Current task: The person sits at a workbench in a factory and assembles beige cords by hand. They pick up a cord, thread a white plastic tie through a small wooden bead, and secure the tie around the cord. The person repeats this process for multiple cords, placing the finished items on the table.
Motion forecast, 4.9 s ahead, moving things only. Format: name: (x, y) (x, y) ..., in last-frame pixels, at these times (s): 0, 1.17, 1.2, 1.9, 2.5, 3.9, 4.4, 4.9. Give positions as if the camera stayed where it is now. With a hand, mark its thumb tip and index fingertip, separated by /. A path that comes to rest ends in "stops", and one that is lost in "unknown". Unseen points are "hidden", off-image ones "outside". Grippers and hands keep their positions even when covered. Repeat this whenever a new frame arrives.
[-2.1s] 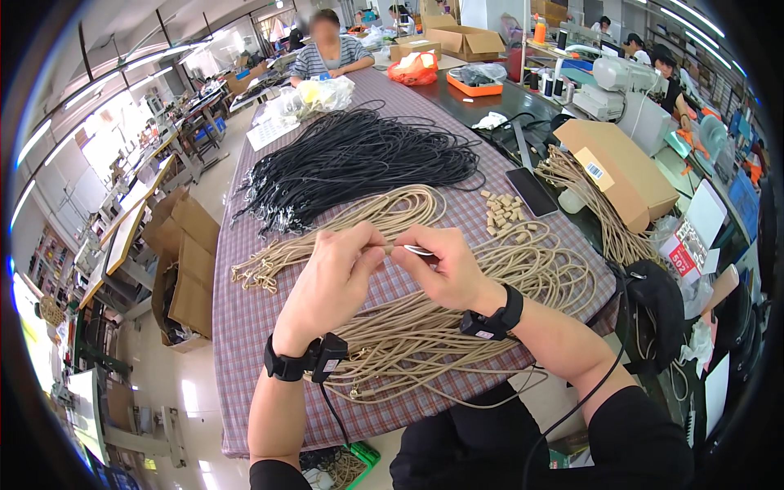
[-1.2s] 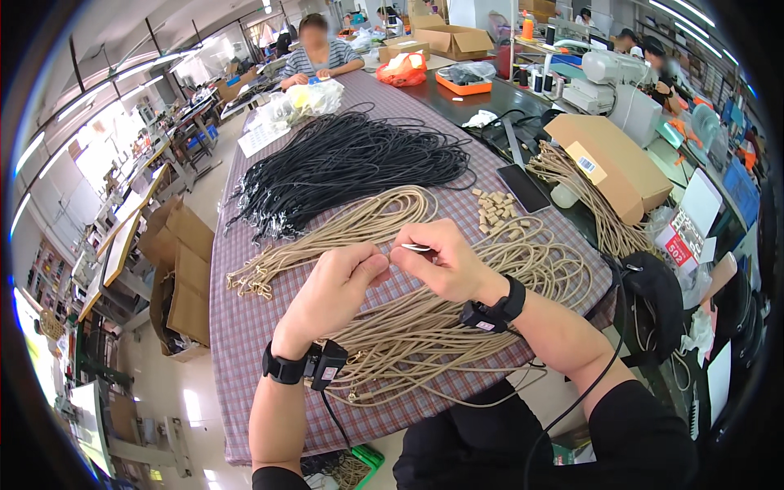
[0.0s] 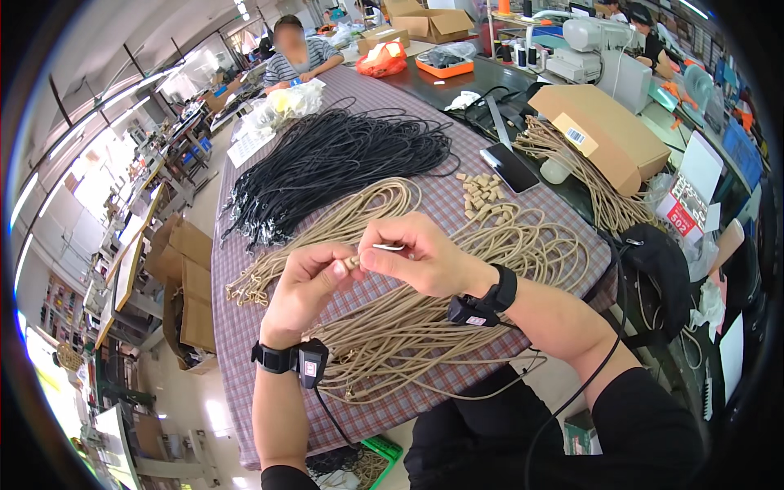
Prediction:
white plastic tie: (390, 247) (382, 251) (382, 251) (384, 240) (383, 241) (424, 220) (402, 193) (360, 226)
beige cord with metal clasps: (353, 262) (357, 246) (357, 245) (357, 242) (357, 245) (379, 297) hidden hidden
small wooden bead: (350, 262) (358, 247) (357, 247) (355, 243) (356, 246) hidden hidden hidden
left hand: (348, 266)/(362, 261) (349, 256)/(352, 251) (350, 255)/(353, 251) (347, 250)/(346, 244) (356, 256)/(351, 249) (293, 345)/(291, 341) (241, 274)/(233, 262) (233, 271)/(234, 276)
right hand: (364, 262)/(367, 268) (383, 249)/(370, 245) (383, 248)/(370, 244) (377, 240)/(372, 238) (378, 244)/(369, 237) (434, 226)/(453, 229) (401, 212)/(416, 214) (382, 233)/(370, 228)

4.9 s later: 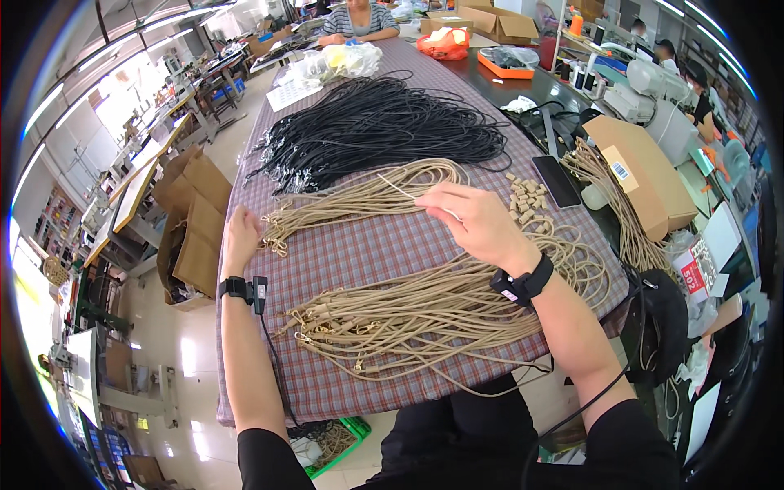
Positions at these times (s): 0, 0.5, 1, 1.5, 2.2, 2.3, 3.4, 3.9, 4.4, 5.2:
white plastic tie: (414, 197) (404, 200) (443, 208) (483, 168) (485, 165) (487, 165) (513, 137) (545, 148) (541, 145) (556, 150)
beige cord with metal clasps: hidden (357, 163) (393, 192) (356, 172) (364, 165) (365, 163) (400, 178) (437, 193) (422, 224) (444, 192)
left hand: (252, 214)/(252, 219) (323, 175)/(326, 182) (336, 195)/(351, 212) (232, 173)/(234, 180) (211, 184)/(213, 187) (211, 186)/(213, 188) (247, 223)/(250, 217) (294, 246)/(297, 240) (300, 247)/(299, 245) (300, 249)/(302, 245)
right hand: (434, 211)/(423, 203) (429, 218)/(412, 203) (420, 216)/(438, 180) (472, 172)/(472, 168) (483, 176)/(484, 175) (485, 174)/(485, 173) (517, 138)/(512, 136) (553, 139)/(565, 147) (534, 145)/(533, 142) (560, 141)/(555, 143)

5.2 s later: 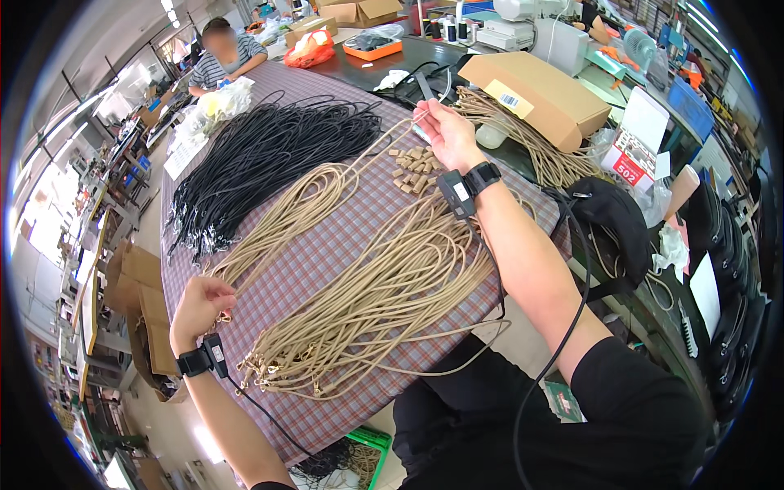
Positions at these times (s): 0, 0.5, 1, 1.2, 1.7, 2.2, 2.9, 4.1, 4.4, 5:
white plastic tie: (431, 109) (441, 112) (450, 116) (442, 116) (425, 121) (413, 131) (411, 142) (399, 160) (358, 131) (312, 193)
beige cord with metal clasps: (331, 196) (329, 203) (332, 207) (324, 211) (306, 227) (301, 234) (302, 249) (344, 227) (328, 223) (301, 263)
small wooden bead: hidden hidden hidden hidden hidden hidden hidden (382, 182) (301, 188) (284, 203)
left hand: (231, 302)/(231, 298) (224, 315)/(226, 314) (220, 319)/(222, 319) (216, 324)/(217, 322) (213, 332)/(213, 329) (210, 335)/(207, 327) (203, 338)/(197, 331) (380, 187)/(380, 182) (300, 198)/(296, 188) (281, 211)/(283, 196)
right hand: (432, 99)/(428, 102) (447, 98)/(444, 101) (461, 98)/(459, 101) (452, 100)/(449, 102) (436, 102)/(432, 105) (426, 102)/(422, 106) (419, 113)/(417, 118) (394, 129)/(396, 135) (354, 136)/(358, 134) (329, 194)/(329, 189)

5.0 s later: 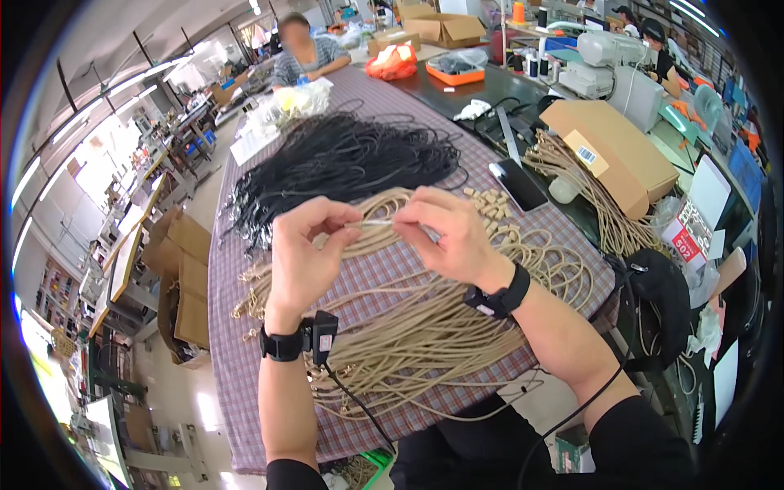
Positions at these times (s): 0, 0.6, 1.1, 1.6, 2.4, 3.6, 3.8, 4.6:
white plastic tie: (386, 223) (388, 231) (352, 219) (453, 136) (480, 133) (509, 136) (485, 131) (443, 160)
beige cord with metal clasps: (361, 290) (373, 287) (359, 291) (359, 283) (365, 278) (379, 238) (379, 265) (389, 250)
small wooden bead: (355, 225) (382, 233) (399, 230) (419, 196) (439, 179) (470, 177) (451, 190) (394, 239)
left hand: (350, 233)/(355, 219) (363, 234)/(374, 219) (292, 223)/(300, 204) outside (272, 311)/(264, 303) (249, 307)/(247, 298) (258, 287)/(252, 262) (399, 246)/(396, 223)
right hand: (402, 227)/(404, 223) (388, 248)/(386, 228) (405, 228)/(414, 230) (420, 183)/(416, 193) (445, 166)/(441, 174) (479, 157)/(479, 169) (455, 164)/(459, 176) (396, 216)/(404, 224)

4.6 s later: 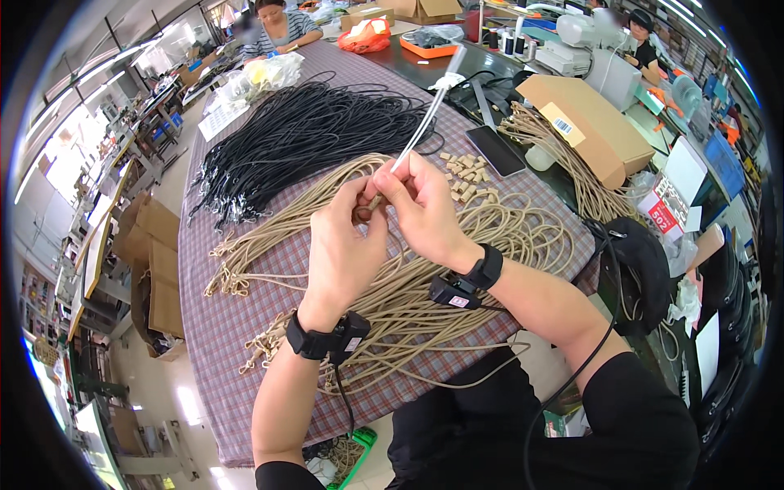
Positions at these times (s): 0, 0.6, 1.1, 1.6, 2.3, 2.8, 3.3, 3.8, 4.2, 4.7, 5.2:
white plastic tie: (426, 119) (440, 104) (439, 109) (458, 133) (397, 179) (453, 157) (456, 156) (449, 160) (436, 164) (439, 155) (399, 188)
beige cord with metal clasps: (370, 211) (366, 198) (367, 191) (358, 188) (356, 188) (359, 191) (357, 191) (355, 196) (374, 201) (375, 197) (365, 201)
small wooden bead: (375, 200) (376, 184) (375, 184) (364, 183) (361, 188) (365, 190) (363, 191) (361, 193) hidden hidden hidden
left hand: (380, 208)/(377, 183) (378, 197)/(375, 202) (362, 191)/(379, 206) (345, 185)/(360, 205) (348, 194)/(352, 199) (353, 197)/(358, 209) (355, 196)/(362, 207) (352, 200)/(355, 210) (368, 203)/(372, 204) (374, 200)/(379, 192) (361, 209)/(355, 221)
right hand: (378, 175)/(385, 184) (385, 166)/(388, 176) (383, 167)/(387, 180) (380, 168)/(378, 183) (375, 198)/(373, 179) (378, 189)/(378, 179) (376, 191)/(375, 181) (379, 194)/(374, 187) (373, 212)/(369, 205) (377, 209)/(373, 199) (388, 195)/(389, 189)

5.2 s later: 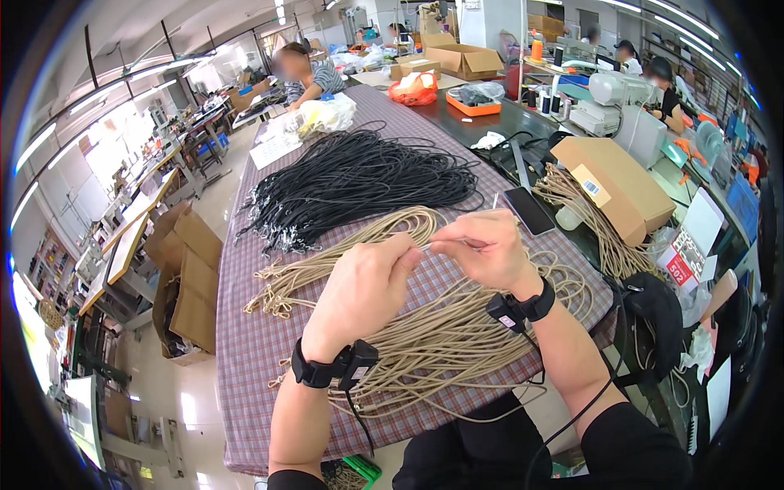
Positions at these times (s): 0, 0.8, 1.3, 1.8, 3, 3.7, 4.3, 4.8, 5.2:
white plastic tie: (446, 240) (431, 227) (425, 236) (521, 156) (528, 181) (539, 175) (385, 216) (387, 237) (407, 250)
beige cord with metal clasps: (416, 249) (404, 238) (416, 258) (403, 236) (456, 204) (431, 213) (351, 233) (356, 255) (358, 260)
left hand: (413, 255)/(406, 264) (387, 252)/(381, 262) (416, 275)/(404, 281) (370, 260)/(364, 267) (381, 241)/(377, 254) (330, 236)/(333, 245) (329, 234)/(334, 234) (345, 256)/(348, 259) (342, 264)/(344, 264)
right hand: (435, 245)/(437, 240) (427, 235)/(424, 231) (427, 231)/(424, 250) (514, 168)/(509, 174) (526, 163)/(512, 173) (531, 155)/(538, 158) (367, 221)/(358, 239) (366, 258)/(366, 259) (373, 264)/(372, 264)

